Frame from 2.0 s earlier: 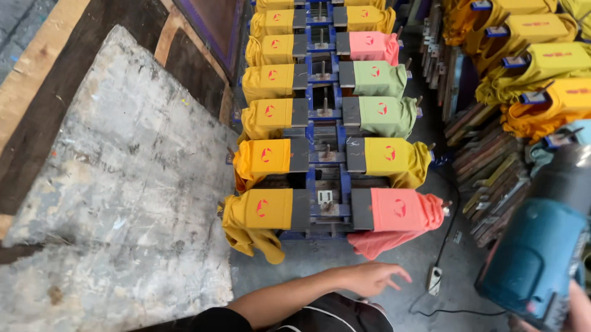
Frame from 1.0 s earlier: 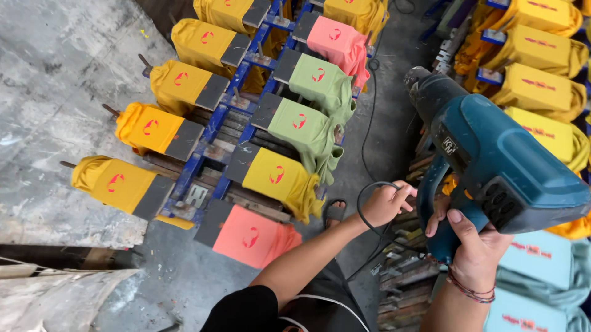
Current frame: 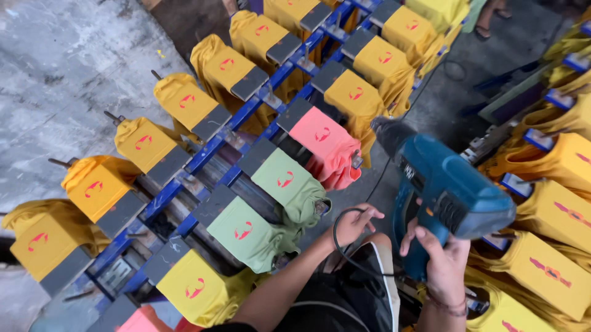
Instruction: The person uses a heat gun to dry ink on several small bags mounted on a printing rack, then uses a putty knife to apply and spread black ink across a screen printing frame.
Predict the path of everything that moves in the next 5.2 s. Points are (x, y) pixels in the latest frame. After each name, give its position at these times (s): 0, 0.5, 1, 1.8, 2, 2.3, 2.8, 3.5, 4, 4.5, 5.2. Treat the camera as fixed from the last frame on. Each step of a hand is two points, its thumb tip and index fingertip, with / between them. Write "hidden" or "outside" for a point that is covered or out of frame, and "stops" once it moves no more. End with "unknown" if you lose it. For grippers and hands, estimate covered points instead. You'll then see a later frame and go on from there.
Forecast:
teal corded heat gun: (441, 184) (502, 56) outside outside outside outside outside outside outside outside outside
left hand: (373, 209)/(382, 217) (457, 134)/(455, 143) (491, 34)/(498, 42) outside outside outside outside outside outside outside (303, 16)/(284, 12)
right hand: (418, 225)/(423, 205) (495, 97)/(487, 80) outside outside outside outside outside outside outside outside outside

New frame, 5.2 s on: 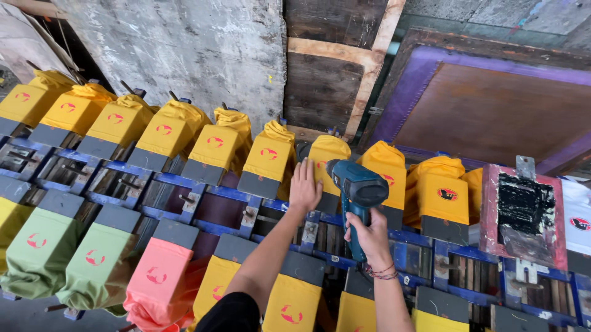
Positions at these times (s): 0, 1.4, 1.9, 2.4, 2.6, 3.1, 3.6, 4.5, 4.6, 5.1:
teal corded heat gun: (357, 189) (481, 271) (402, 286) (278, 233) (264, 185) (256, 164) (247, 168) (213, 155) (204, 154) (202, 152)
right hand: (348, 213)/(349, 213) (469, 312)/outside outside/(402, 312) (260, 259)/(266, 254) (256, 208)/(259, 207) (246, 181)/(246, 188) (234, 183)/(233, 187) (203, 172)/(204, 177) (194, 169)/(195, 174) (189, 169)/(190, 172)

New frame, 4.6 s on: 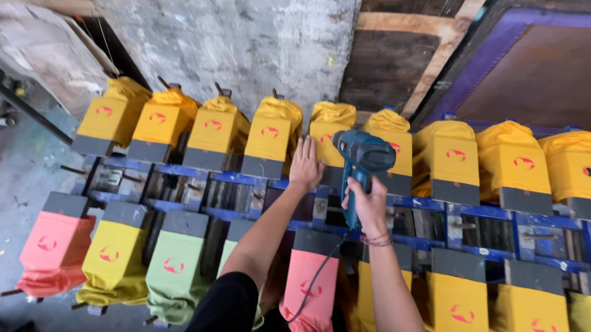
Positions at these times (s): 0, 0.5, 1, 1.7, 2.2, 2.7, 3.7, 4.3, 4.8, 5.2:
teal corded heat gun: (362, 157) (359, 154) (344, 155) (273, 146) (277, 139) (271, 143) (224, 188) (58, 196) (170, 152) (191, 136)
left hand: (326, 157)/(316, 135) (328, 156)/(320, 135) (321, 160)/(315, 141) (260, 146)/(252, 127) (267, 145)/(258, 124) (245, 149)/(242, 164) outside outside (13, 276)/(28, 267) (186, 147)/(185, 129)
right hand: (352, 174)/(352, 179) (345, 175)/(345, 177) (330, 174)/(330, 176) (264, 166)/(267, 171) (266, 159)/(268, 163) (262, 164)/(264, 168) (215, 217)/(220, 202) (45, 230)/(64, 218) (159, 172)/(161, 178) (179, 154)/(183, 160)

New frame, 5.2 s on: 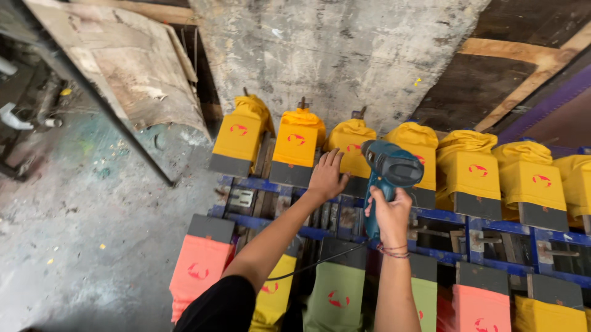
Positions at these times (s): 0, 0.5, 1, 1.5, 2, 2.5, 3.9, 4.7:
teal corded heat gun: (390, 169) (392, 164) (377, 170) (322, 153) (308, 153) (297, 153) (249, 164) (211, 312)
left hand: (349, 175)/(342, 156) (356, 166)/(350, 144) (330, 166)/(329, 155) (294, 156)/(288, 135) (283, 161)/(277, 143) (264, 166)/(263, 163) (188, 201)/(184, 188) (172, 321)/(186, 310)
right hand: (373, 187)/(376, 193) (376, 183)/(376, 186) (359, 189)/(359, 193) (308, 173)/(308, 176) (296, 173)/(296, 176) (283, 171)/(284, 175) (241, 189)/(244, 192) outside

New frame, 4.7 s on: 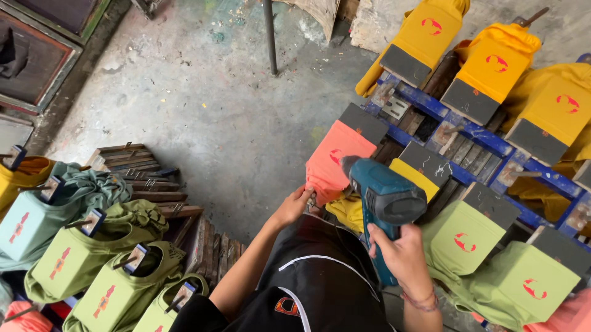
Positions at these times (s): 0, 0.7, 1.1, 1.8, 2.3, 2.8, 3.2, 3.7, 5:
teal corded heat gun: (383, 194) (364, 197) (371, 202) (365, 202) (347, 193) (389, 236) (415, 251) (448, 274) (510, 318)
left hand: (311, 187)/(314, 184) (313, 175)/(309, 148) (326, 180)/(336, 156) (324, 176)/(338, 157) (309, 168)/(310, 165) (330, 181)/(345, 162) (367, 205)/(376, 182) (383, 220)/(399, 200) (437, 263)/(442, 246)
right hand: (368, 225)/(374, 243) (347, 223)/(346, 233) (347, 224)/(343, 230) (341, 220)/(338, 225) (326, 215)/(323, 219) (356, 246)/(348, 259) (384, 267)/(376, 279) (419, 294)/(411, 308) outside

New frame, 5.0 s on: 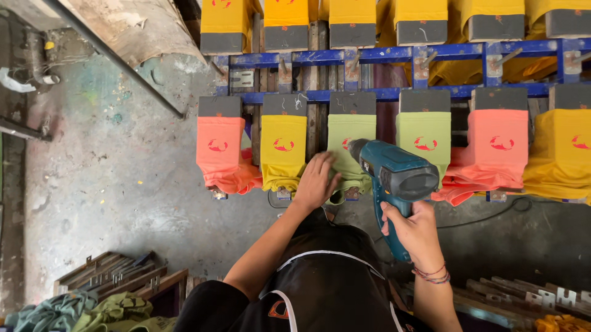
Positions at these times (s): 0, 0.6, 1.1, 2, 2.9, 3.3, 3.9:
teal corded heat gun: (392, 175) (389, 176) (401, 179) (518, 171) (499, 165) (587, 175) outside
left hand: (342, 174)/(336, 158) (326, 163)/(334, 158) (348, 167)/(346, 150) (425, 171)/(429, 144) (424, 163)/(433, 144) (442, 159)/(446, 140) (503, 169)/(506, 144)
right hand: (383, 204)/(383, 212) (374, 206)/(374, 213) (389, 208)/(388, 215) (503, 202)/(503, 206) (492, 196)/(493, 200) (563, 203)/(563, 209) outside

